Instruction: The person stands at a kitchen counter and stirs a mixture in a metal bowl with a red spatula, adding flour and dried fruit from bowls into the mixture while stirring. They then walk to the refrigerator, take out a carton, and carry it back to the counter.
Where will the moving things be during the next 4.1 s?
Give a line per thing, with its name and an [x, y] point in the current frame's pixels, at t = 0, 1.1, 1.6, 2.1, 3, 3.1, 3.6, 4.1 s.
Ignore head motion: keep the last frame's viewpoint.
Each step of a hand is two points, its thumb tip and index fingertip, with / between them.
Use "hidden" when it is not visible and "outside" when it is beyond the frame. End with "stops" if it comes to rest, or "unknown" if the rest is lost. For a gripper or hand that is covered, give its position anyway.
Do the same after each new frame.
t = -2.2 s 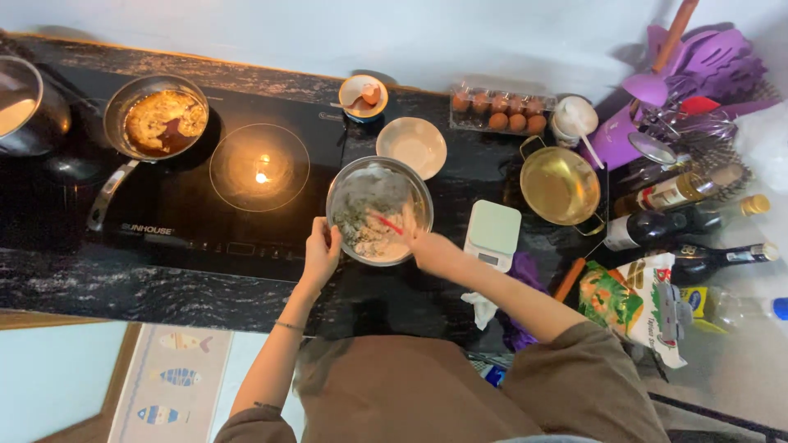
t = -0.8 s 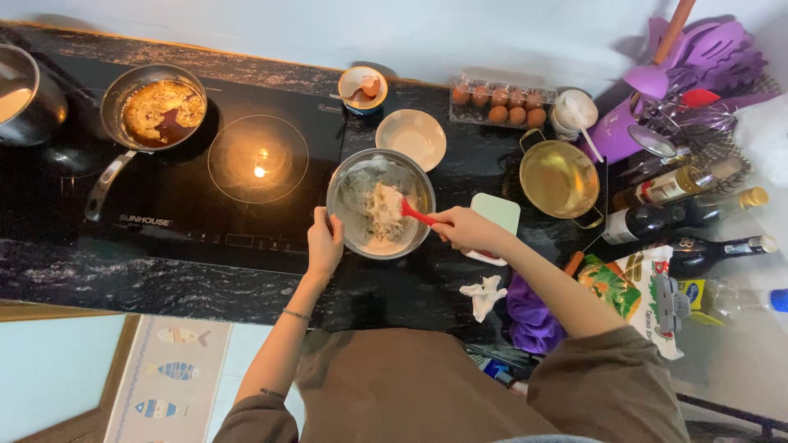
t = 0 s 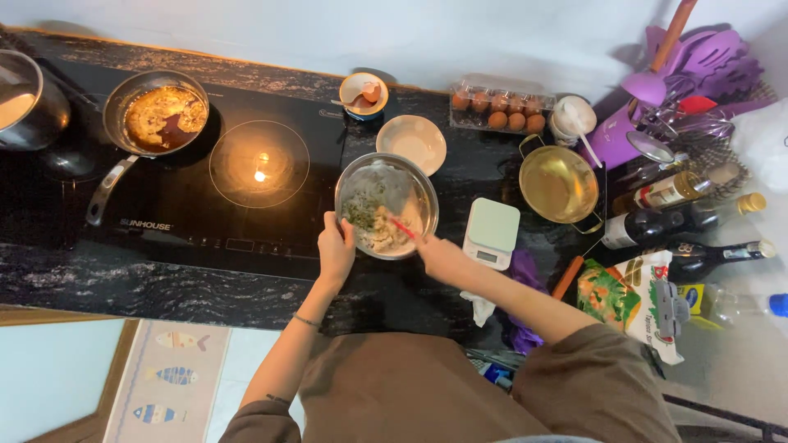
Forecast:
red spatula: [408, 231] [413, 232] [403, 224] [407, 223] [437, 199] [435, 219] [412, 251] [441, 233]
right hand: [434, 254]/[420, 232] [425, 230]/[408, 234] [429, 241]/[411, 218] [435, 246]/[418, 218] [462, 213]/[444, 196] [453, 226]/[437, 217] [420, 248]/[402, 252] [453, 244]/[440, 235]

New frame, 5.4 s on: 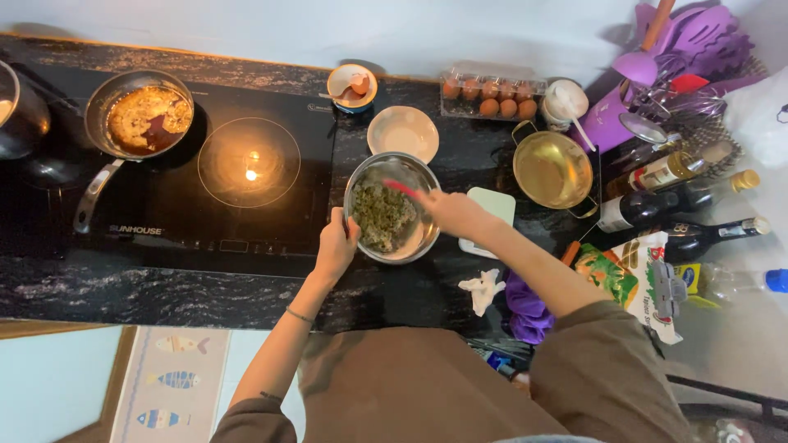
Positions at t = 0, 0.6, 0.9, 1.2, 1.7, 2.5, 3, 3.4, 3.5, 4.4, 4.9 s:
red spatula: [415, 196] [402, 227] [437, 194] [431, 246] [408, 235] [407, 216] [420, 205] [441, 195] [433, 212] [433, 261] [416, 224]
right hand: [438, 215]/[420, 194] [436, 250]/[415, 223] [460, 210]/[443, 194] [442, 253]/[436, 253] [418, 233]/[404, 236] [437, 241]/[416, 212] [442, 228]/[423, 202] [464, 219]/[444, 198] [455, 233]/[440, 209] [438, 267]/[432, 268] [431, 226]/[407, 227]

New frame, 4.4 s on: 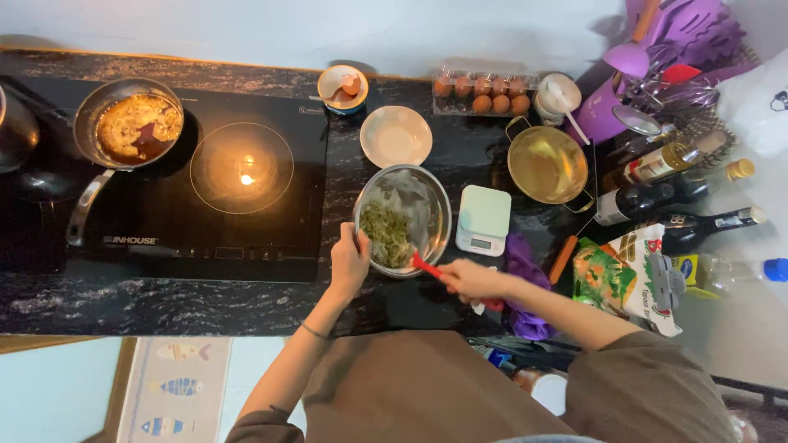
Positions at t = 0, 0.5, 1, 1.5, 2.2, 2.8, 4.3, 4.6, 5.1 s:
steel mixing bowl: [403, 220] [399, 217] [402, 220] [401, 217] [400, 216] [403, 217] [416, 236] [415, 229] [408, 228]
red spatula: [437, 273] [418, 238] [454, 233] [404, 253] [412, 250] [413, 223] [455, 205] [458, 268] [414, 243]
left hand: [365, 232]/[359, 231] [359, 232]/[355, 235] [363, 234]/[358, 235] [362, 231]/[358, 233] [360, 232]/[357, 235] [365, 228]/[358, 228] [378, 243]/[370, 241] [380, 243]/[374, 242] [371, 247]/[368, 248]
right hand: [442, 279]/[436, 280] [433, 239]/[410, 240] [465, 246]/[459, 243] [435, 271]/[415, 247] [445, 267]/[424, 245] [447, 230]/[422, 216] [486, 233]/[465, 209] [470, 286]/[468, 277] [421, 241]/[404, 244]

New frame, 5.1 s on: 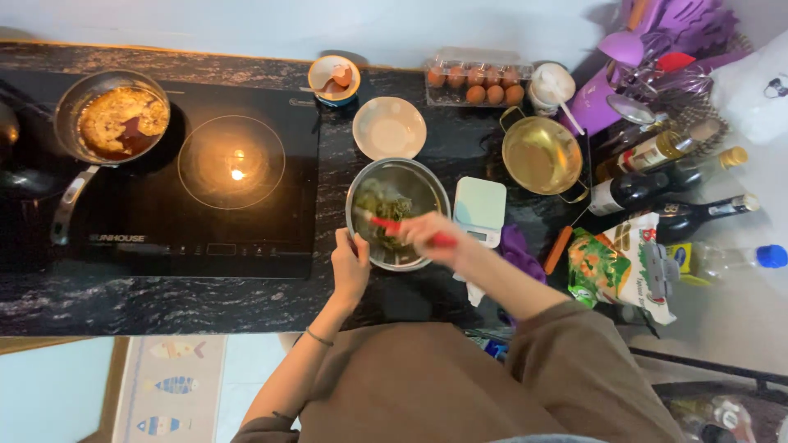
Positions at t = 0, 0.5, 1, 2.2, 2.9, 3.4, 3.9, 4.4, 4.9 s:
steel mixing bowl: [398, 214] [384, 205] [392, 221] [367, 203] [367, 202] [364, 199] [362, 194] stops
red spatula: [404, 230] [435, 210] [413, 210] [396, 221] [389, 215] [403, 249] [388, 229] [407, 217] [372, 230]
left hand: [361, 234]/[358, 235] [333, 203]/[331, 198] [348, 201]/[346, 186] [321, 188]/[320, 176] [321, 185]/[319, 172] [321, 185]/[319, 171] [313, 185]/[310, 173] [322, 181]/[320, 168] [323, 180]/[321, 168]
right hand: [411, 227]/[394, 231] [444, 225]/[433, 216] [443, 229]/[419, 208] [430, 244]/[406, 217] [420, 236]/[402, 212] [405, 251]/[398, 254] [396, 225]/[377, 226] [422, 235]/[410, 225] [385, 262]/[380, 229]

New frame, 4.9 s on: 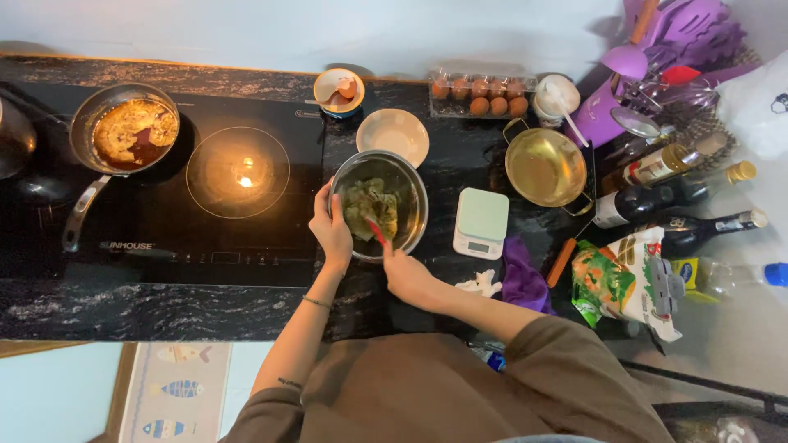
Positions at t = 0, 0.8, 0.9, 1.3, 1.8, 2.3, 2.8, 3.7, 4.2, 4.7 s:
red spatula: [383, 241] [377, 225] [373, 238] [419, 203] [398, 265] [410, 234] [397, 220] [402, 187] [383, 212] [404, 185]
left hand: [334, 193]/[332, 181] [327, 196]/[324, 183] [327, 196]/[324, 182] [328, 196]/[326, 181] [323, 197]/[322, 185] [315, 193]/[314, 184] [322, 192]/[320, 182] [333, 189]/[330, 179] [328, 187]/[329, 177] [326, 187]/[330, 178]
right hand: [396, 273]/[391, 240] [405, 250]/[386, 223] [402, 260]/[382, 234] [443, 221]/[428, 202] [398, 262]/[395, 270] [421, 236]/[400, 233] [420, 248]/[407, 219] [426, 199]/[410, 183] [412, 215]/[383, 203] [424, 191]/[406, 179]

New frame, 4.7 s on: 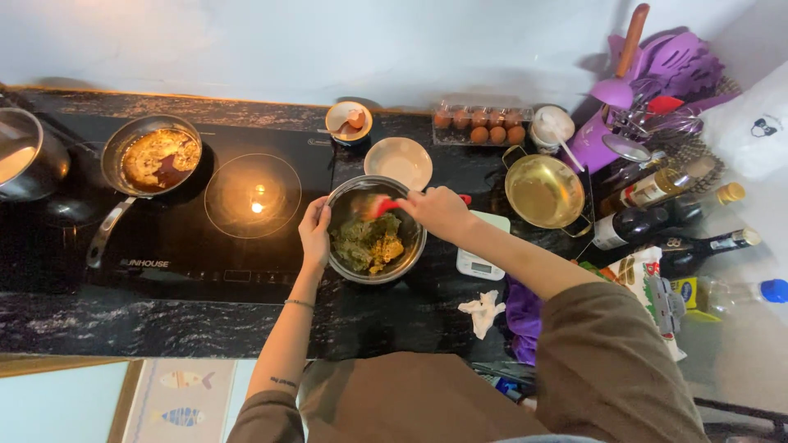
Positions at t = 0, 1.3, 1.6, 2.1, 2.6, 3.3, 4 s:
red spatula: [401, 204] [389, 212] [401, 239] [407, 230] [419, 271] [410, 245] [372, 267]
left hand: [327, 205]/[332, 197] [343, 204]/[346, 196] [342, 204]/[341, 197] [345, 203]/[343, 194] [343, 204]/[344, 197] [328, 217]/[328, 212] [341, 212]/[340, 204]
right hand: [421, 209]/[403, 198] [414, 228]/[393, 211] [432, 245]/[410, 228] [439, 246]/[416, 224] [424, 276]/[417, 276] [421, 250]/[408, 248] [386, 306]/[379, 271]

